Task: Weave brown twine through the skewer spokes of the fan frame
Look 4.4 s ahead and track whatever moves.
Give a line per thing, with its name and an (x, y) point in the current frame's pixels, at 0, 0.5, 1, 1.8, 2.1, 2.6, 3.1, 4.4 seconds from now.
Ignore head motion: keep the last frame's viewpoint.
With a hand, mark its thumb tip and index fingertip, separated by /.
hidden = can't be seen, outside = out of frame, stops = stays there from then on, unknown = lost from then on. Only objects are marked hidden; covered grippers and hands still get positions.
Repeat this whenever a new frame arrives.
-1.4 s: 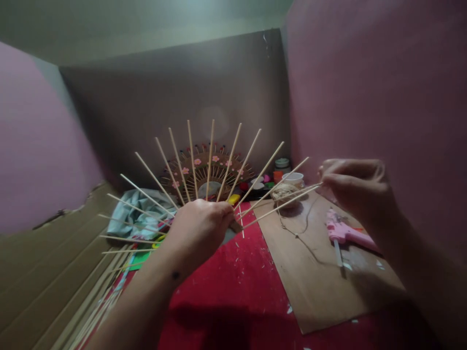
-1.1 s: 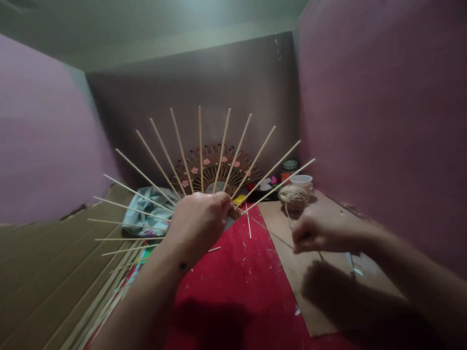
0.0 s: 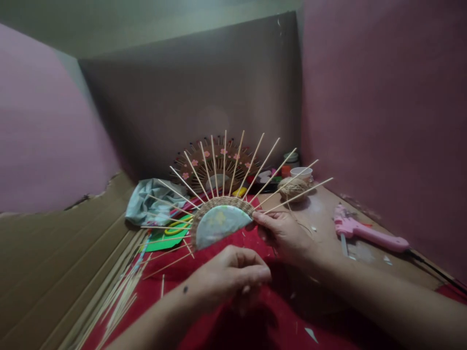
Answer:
semicircular fan frame with skewer spokes: (220, 208) (221, 200) (216, 205) (214, 206) (211, 208) (210, 204) (212, 205) (188, 189)
brown twine strand: (288, 209) (290, 204) (286, 211) (279, 211) (276, 211) (278, 210) (279, 207) (258, 207)
left hand: (268, 262)/(270, 272) (246, 210)/(250, 209) (242, 215)/(245, 213) (241, 219)/(247, 219) (243, 220)/(251, 219) (241, 218)/(248, 219) (243, 219)/(251, 218) (215, 204)/(215, 208)
right hand: (253, 213)/(252, 228) (260, 213)/(261, 227) (258, 223)/(257, 224) (257, 222)/(261, 227) (255, 223)/(258, 225) (255, 223)/(257, 226) (257, 218)/(261, 222) (281, 208)/(283, 211)

